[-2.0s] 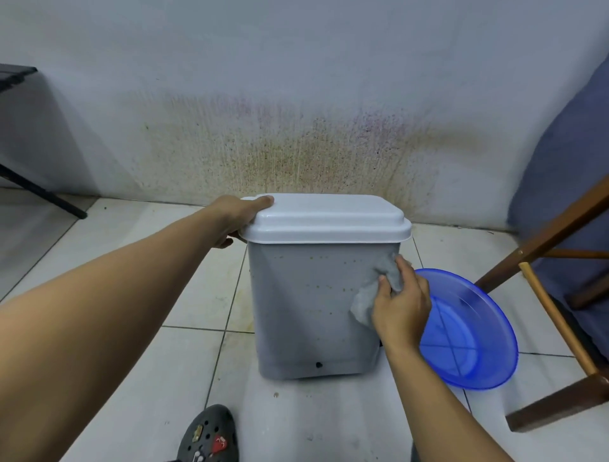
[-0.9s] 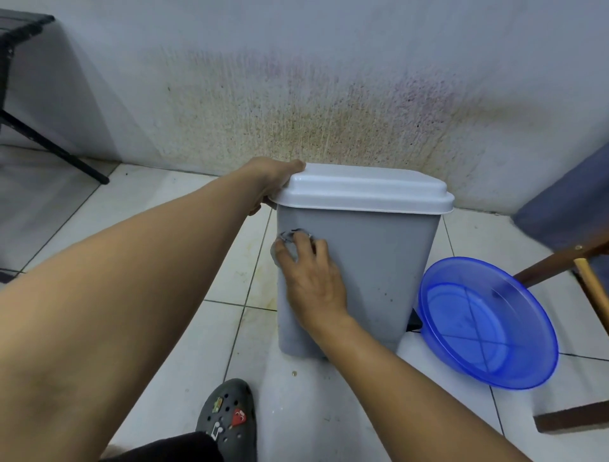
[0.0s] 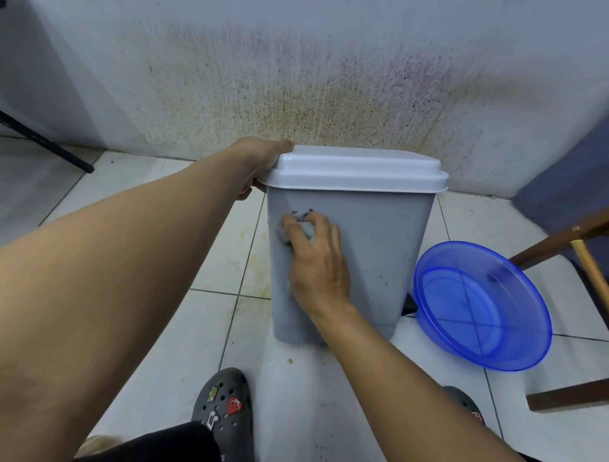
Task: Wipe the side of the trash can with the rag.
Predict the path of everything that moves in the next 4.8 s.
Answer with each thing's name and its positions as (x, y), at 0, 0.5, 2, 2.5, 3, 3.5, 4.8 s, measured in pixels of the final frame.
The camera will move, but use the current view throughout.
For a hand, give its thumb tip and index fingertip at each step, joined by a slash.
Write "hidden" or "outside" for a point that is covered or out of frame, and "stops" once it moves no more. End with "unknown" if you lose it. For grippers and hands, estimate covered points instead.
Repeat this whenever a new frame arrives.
gray cloth rag: (295, 227) (294, 322) (385, 247) (375, 320) (357, 231) (338, 337) (383, 266)
right hand: (297, 254)/(286, 222) (301, 358)/(286, 333) (398, 260)/(382, 240) (389, 347)/(369, 315) (373, 241)/(358, 218) (356, 360)/(336, 339) (400, 259)/(413, 229)

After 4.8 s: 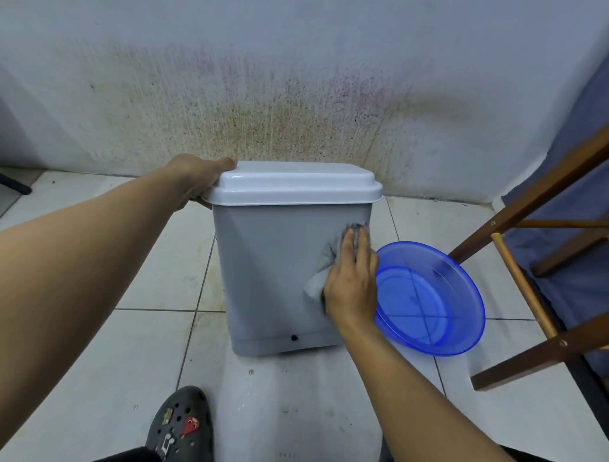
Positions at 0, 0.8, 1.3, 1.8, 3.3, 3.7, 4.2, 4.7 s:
gray trash can with white lid: (291, 253) (292, 253) (292, 251) (292, 251) (289, 262) (300, 268) (309, 264) (305, 261)
gray cloth rag: (329, 269) (332, 263) (224, 244) (275, 328) (320, 287) (352, 308) (365, 297) (352, 273)
left hand: (237, 162)/(212, 181) (237, 162)/(212, 180) (235, 162)/(218, 176) (233, 158)/(210, 180) (235, 220)/(179, 228) (222, 235)/(224, 223) (239, 264)/(294, 241) (280, 200)/(324, 144)
right hand: (344, 261)/(353, 233) (330, 260)/(359, 238) (238, 263)/(223, 243) (280, 340)/(267, 325) (340, 282)/(342, 267) (362, 296)/(361, 284) (375, 259)/(348, 266) (355, 270)/(368, 234)

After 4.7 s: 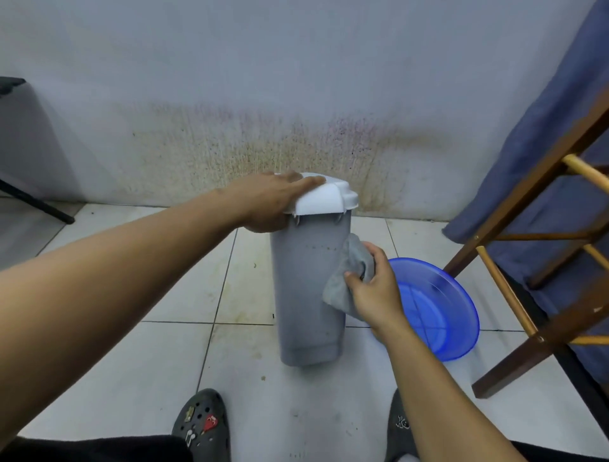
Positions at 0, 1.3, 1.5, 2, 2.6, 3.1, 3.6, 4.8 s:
gray trash can with white lid: (309, 267) (307, 255) (306, 256) (307, 253) (307, 244) (305, 247) (306, 246) (305, 252)
gray cloth rag: (348, 276) (314, 218) (304, 217) (275, 203) (277, 282) (309, 338) (324, 248) (329, 209)
left hand: (288, 218)/(322, 174) (319, 170)/(316, 155) (318, 171)/(315, 155) (322, 168)/(320, 156) (319, 172)/(316, 156) (318, 174)/(318, 155) (320, 175)/(319, 156) (316, 180)/(313, 153)
right hand: (350, 274)/(359, 244) (334, 239)/(311, 210) (320, 231)/(301, 203) (291, 208)/(277, 192) (294, 301)/(273, 282) (329, 346)/(307, 342) (327, 253)/(318, 245) (337, 225)/(333, 189)

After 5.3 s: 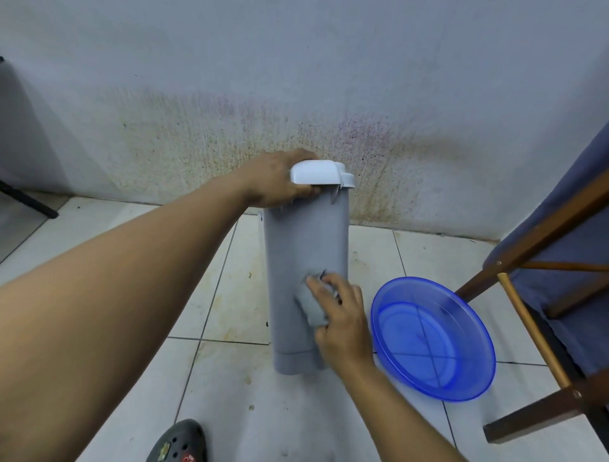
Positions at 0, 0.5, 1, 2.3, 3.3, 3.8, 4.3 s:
gray trash can with white lid: (305, 265) (306, 258) (308, 265) (304, 285) (278, 277) stops
gray cloth rag: (314, 299) (328, 360) (337, 370) (340, 375) (413, 400) (391, 369) (398, 369)
left hand: (314, 188)/(314, 157) (322, 180)/(312, 152) (325, 196)/(316, 163) (314, 309)/(297, 270) (407, 387)/(371, 376) (383, 367)/(380, 363) (390, 361)/(386, 358)
right hand: (330, 323)/(310, 280) (326, 380)/(337, 339) (336, 377)/(349, 355) (347, 360)/(351, 336) (432, 404)/(428, 383) (408, 364)/(404, 356) (420, 362)/(425, 352)

